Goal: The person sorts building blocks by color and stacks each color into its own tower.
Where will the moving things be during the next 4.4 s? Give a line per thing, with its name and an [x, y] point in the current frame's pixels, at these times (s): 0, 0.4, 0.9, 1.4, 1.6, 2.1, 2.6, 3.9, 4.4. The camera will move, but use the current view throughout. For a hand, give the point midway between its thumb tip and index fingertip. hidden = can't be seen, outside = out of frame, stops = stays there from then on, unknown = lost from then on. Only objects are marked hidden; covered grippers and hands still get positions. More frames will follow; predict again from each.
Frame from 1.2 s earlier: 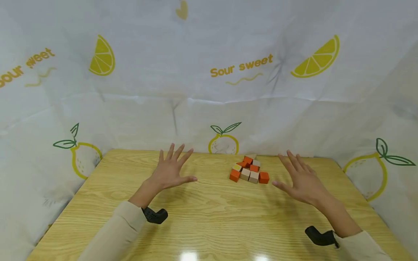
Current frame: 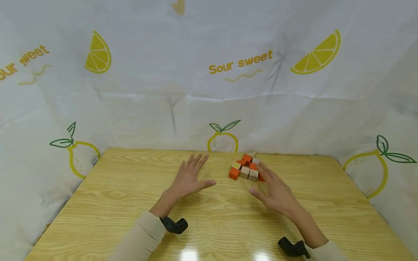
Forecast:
orange cube block: [234, 173] [234, 173] [234, 173] [233, 174] [232, 175] [230, 177] [228, 181] [201, 185] [201, 185]
left hand: [216, 169] [223, 174] [233, 179] [232, 178] [232, 178] [231, 178] [231, 180] [203, 185] [203, 185]
right hand: [259, 178] [249, 182] [242, 181] [244, 177] [242, 177] [238, 177] [237, 180] [208, 185] [209, 183]

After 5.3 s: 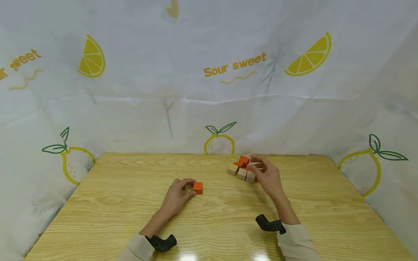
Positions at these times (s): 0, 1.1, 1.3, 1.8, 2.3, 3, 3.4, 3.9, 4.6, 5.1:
orange cube block: [257, 181] [257, 181] [261, 177] [261, 176] [261, 172] [247, 169] [236, 170] [221, 176] [211, 180] [208, 183]
right hand: [255, 161] [270, 172] [267, 175] [267, 177] [268, 171] [253, 169] [240, 171] [226, 177] [215, 181] [212, 184]

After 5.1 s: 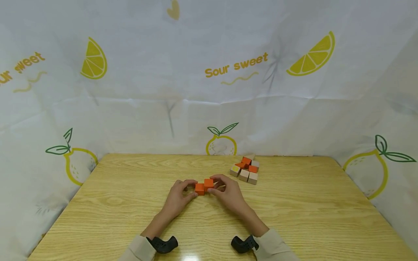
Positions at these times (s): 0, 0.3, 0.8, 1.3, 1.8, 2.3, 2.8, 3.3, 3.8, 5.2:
right hand: [213, 185] [213, 185] [213, 188] [213, 190] [213, 190] [213, 190] [213, 190] [213, 189] [219, 181] [253, 169]

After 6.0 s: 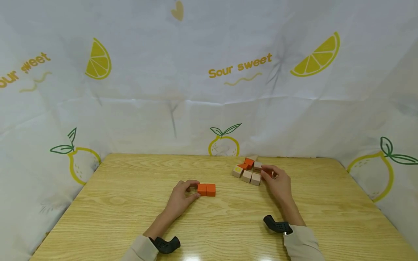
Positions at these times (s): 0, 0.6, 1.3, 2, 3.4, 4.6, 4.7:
orange cube block: [267, 173] [267, 174] [268, 172] [265, 167] [227, 173] [204, 181] [204, 181]
right hand: [267, 170] [272, 174] [272, 172] [269, 167] [230, 174] [208, 183] [207, 183]

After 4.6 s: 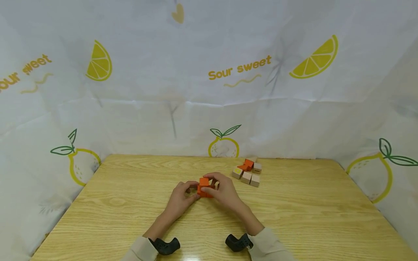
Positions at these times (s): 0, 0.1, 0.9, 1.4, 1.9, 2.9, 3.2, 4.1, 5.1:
right hand: [207, 184] [207, 184] [205, 185] [207, 185] [207, 185] [207, 185] [210, 181] [240, 165] [259, 163]

